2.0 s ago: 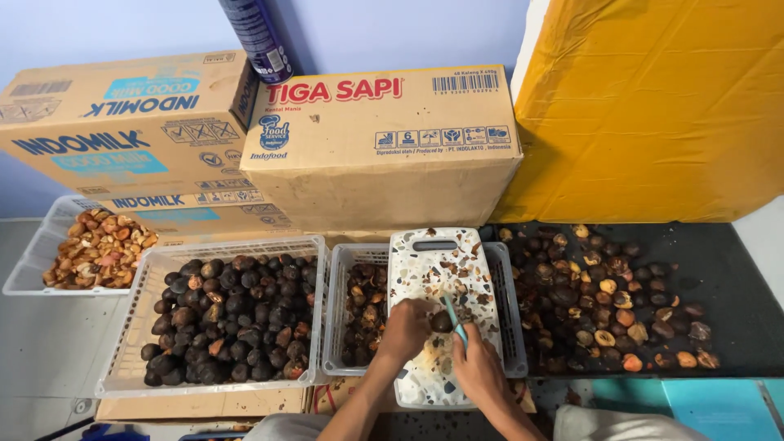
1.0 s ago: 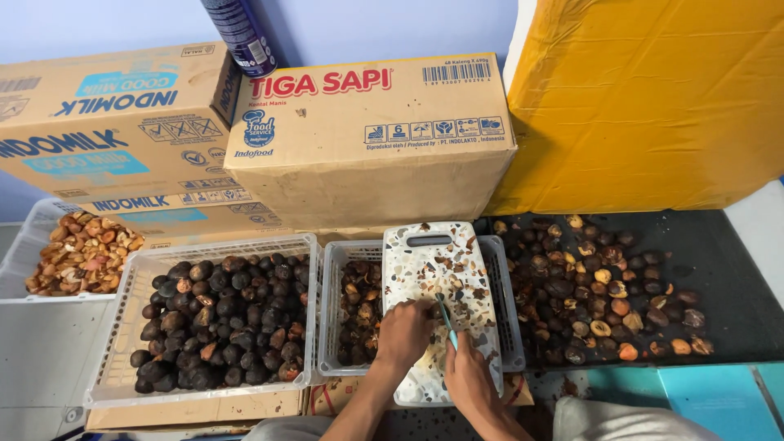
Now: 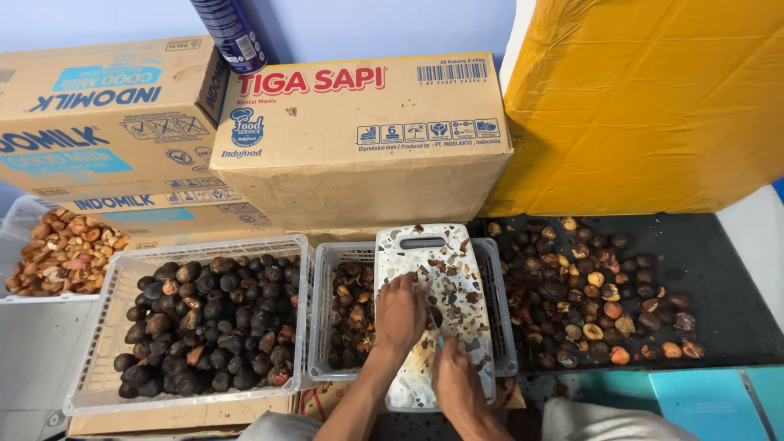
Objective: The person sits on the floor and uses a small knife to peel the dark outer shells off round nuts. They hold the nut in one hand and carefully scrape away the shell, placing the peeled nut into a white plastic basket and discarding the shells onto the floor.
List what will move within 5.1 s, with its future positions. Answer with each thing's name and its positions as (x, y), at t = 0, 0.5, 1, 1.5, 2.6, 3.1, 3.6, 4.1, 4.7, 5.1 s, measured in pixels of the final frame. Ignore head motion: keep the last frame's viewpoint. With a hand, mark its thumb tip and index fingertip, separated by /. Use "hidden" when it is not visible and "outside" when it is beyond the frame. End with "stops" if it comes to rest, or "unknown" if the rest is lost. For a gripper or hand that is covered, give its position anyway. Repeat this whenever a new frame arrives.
small teal-handled knife: (439, 336) (441, 336) (441, 334) (442, 331) (444, 322) (433, 318) (466, 303) (468, 296) (459, 303) (465, 316)
round dark-shelled nut: (430, 318) (433, 317) (437, 317) (435, 317) hidden hidden (430, 317) (431, 326) (422, 318) (432, 296)
left hand: (426, 283)/(422, 290) (442, 256)/(423, 250) (442, 249)/(429, 246) (438, 253)/(430, 246) (445, 302)/(427, 328) (428, 311)/(425, 330) (418, 315)/(423, 324) (446, 332)/(439, 307) (419, 325)/(414, 301) (442, 308)/(421, 280)
right hand: (437, 351)/(439, 350) (440, 347)/(446, 352) (436, 350)/(445, 358) (444, 353)/(445, 355) (444, 346)/(443, 342) (436, 333)/(431, 344) (449, 321)/(454, 329) (457, 308)/(453, 314) (460, 321)/(449, 337) (468, 327)/(449, 305)

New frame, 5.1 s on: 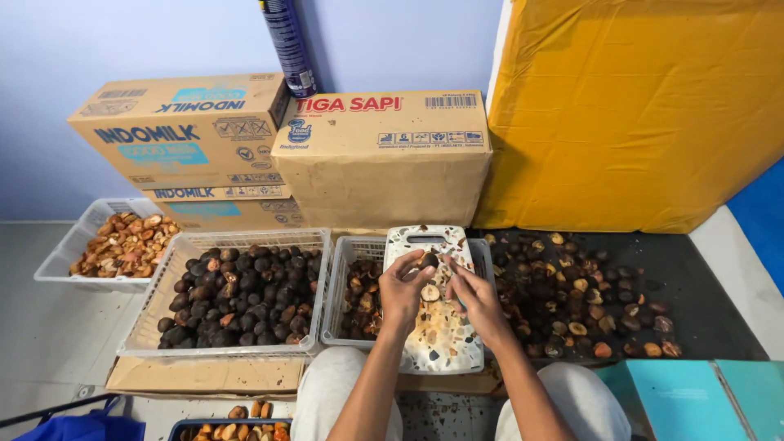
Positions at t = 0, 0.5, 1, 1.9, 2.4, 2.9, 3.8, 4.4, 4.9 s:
small teal-handled knife: (453, 269) (441, 269) (439, 258) (426, 261) (428, 260) (430, 264) (439, 260) (431, 267) (436, 262)
left hand: (437, 269)/(421, 250) (444, 269)/(429, 252) (438, 260)/(427, 245) (426, 266)/(415, 253) (418, 260)/(412, 249) (413, 260)/(408, 247) (417, 258)/(416, 244) (420, 259)/(417, 250) (423, 262)/(418, 250)
right hand: (455, 274)/(442, 264) (448, 280)/(441, 255) (440, 270)/(436, 242) (424, 269)/(419, 250) (432, 271)/(425, 246) (433, 267)/(423, 245) (440, 265)/(425, 251) stops

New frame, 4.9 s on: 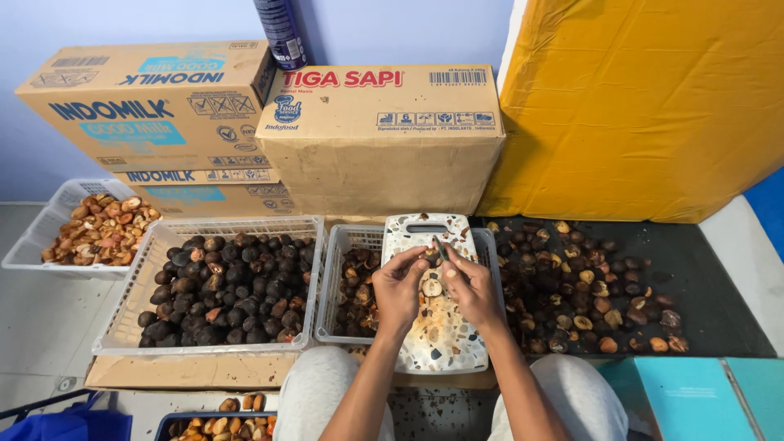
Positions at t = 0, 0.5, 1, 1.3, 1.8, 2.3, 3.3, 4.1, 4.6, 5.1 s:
small teal-handled knife: (443, 255) (443, 259) (456, 249) (439, 254) (437, 252) (435, 253) (474, 258) (480, 251) (449, 264) (437, 259)
left hand: (430, 256)/(424, 242) (420, 252)/(420, 242) (421, 249)/(420, 238) (421, 247)/(418, 235) (430, 250)/(421, 233) (432, 257)/(422, 242) (440, 265)/(445, 252) (431, 258)/(418, 235) stops
right hand: (446, 264)/(438, 243) (444, 270)/(434, 238) (453, 255)/(451, 233) (442, 266)/(437, 238) (441, 267)/(437, 239) (436, 263)/(429, 234) (447, 258)/(453, 245) (465, 250)/(466, 247) (449, 261)/(442, 229) (438, 268)/(430, 238)

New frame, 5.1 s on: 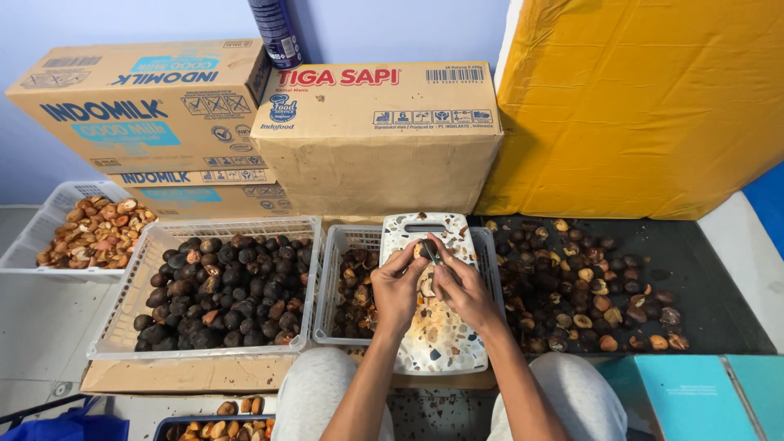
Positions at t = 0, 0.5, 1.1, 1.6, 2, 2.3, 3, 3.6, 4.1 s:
small teal-handled knife: (435, 258) (446, 259) (439, 257) (446, 260) (438, 257) (448, 265) (439, 258) (451, 256) (440, 262)
left hand: (429, 256)/(418, 237) (430, 258)/(421, 238) (433, 262)/(425, 239) (418, 257)/(415, 243) (424, 257)/(421, 240) (430, 258)/(424, 239) (426, 257)/(420, 238) (439, 263)/(433, 244) (430, 258)/(425, 239)
right hand: (435, 268)/(427, 237) (447, 258)/(434, 236) (440, 266)/(431, 244) (444, 268)/(438, 233) (437, 265)/(429, 240) (449, 257)/(435, 241) (439, 266)/(444, 227) (453, 256)/(435, 249) (443, 271)/(432, 239)

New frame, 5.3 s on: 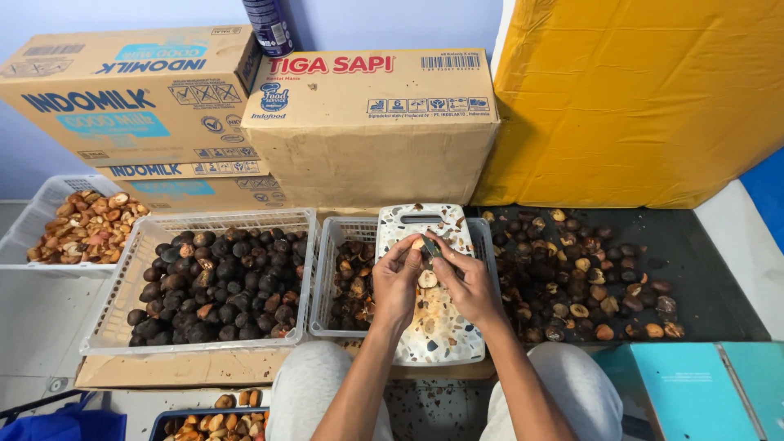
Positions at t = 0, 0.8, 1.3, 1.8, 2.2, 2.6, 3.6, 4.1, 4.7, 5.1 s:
small teal-handled knife: (434, 250) (451, 239) (430, 254) (425, 257) (424, 254) (423, 256) (423, 252) (430, 247) (441, 242) (430, 251)
right hand: (436, 260)/(428, 237) (451, 249)/(450, 228) (433, 262)/(430, 227) (423, 263)/(421, 230) (428, 260)/(424, 221) (422, 266)/(422, 231) (426, 263)/(433, 223) (432, 257)/(426, 234) (443, 254)/(436, 235) (435, 264)/(429, 231)

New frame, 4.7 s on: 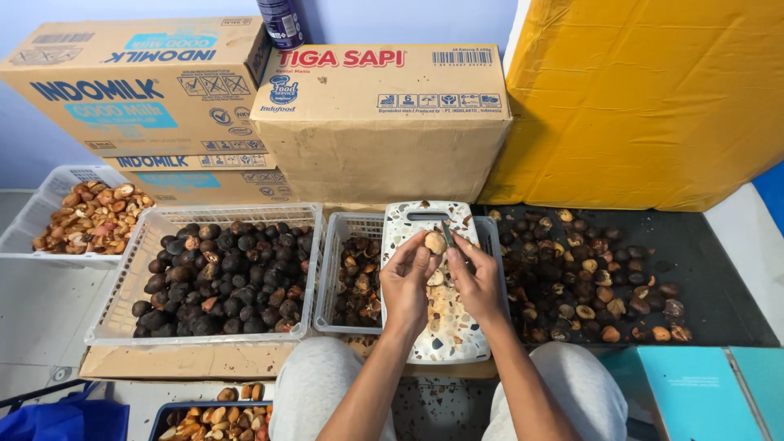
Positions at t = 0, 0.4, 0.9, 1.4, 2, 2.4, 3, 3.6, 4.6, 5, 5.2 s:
small teal-handled knife: (450, 240) (439, 248) (436, 253) (444, 245) (435, 247) (446, 245) (479, 237) (445, 259) (463, 269) (470, 272) (462, 260)
round dark-shelled nut: (435, 243) (422, 243) (432, 240) (430, 244) (430, 244) (430, 241) (428, 240) (361, 250) hidden hidden hidden
dark-shelled nut half: (435, 277) (435, 277) (435, 277) (435, 277) (435, 277) (435, 277) (435, 277) (434, 275) (440, 254) (443, 256) (441, 261)
left hand: (428, 246)/(422, 231) (428, 246)/(418, 232) (433, 248)/(426, 233) (428, 250)/(425, 236) (430, 251)/(425, 239) (428, 245)/(426, 233) (420, 243)/(426, 232) (350, 254)/(361, 248) (195, 385)/(188, 377) (278, 317)/(272, 301) (421, 267)/(413, 239)
right hand: (451, 252)/(444, 232) (443, 261)/(438, 229) (437, 262)/(437, 220) (446, 262)/(437, 234) (438, 262)/(431, 234) (449, 260)/(449, 222) (471, 238)/(480, 226) (444, 273)/(443, 260) (447, 247)/(438, 255) (448, 256)/(447, 246) (447, 265)/(443, 256)

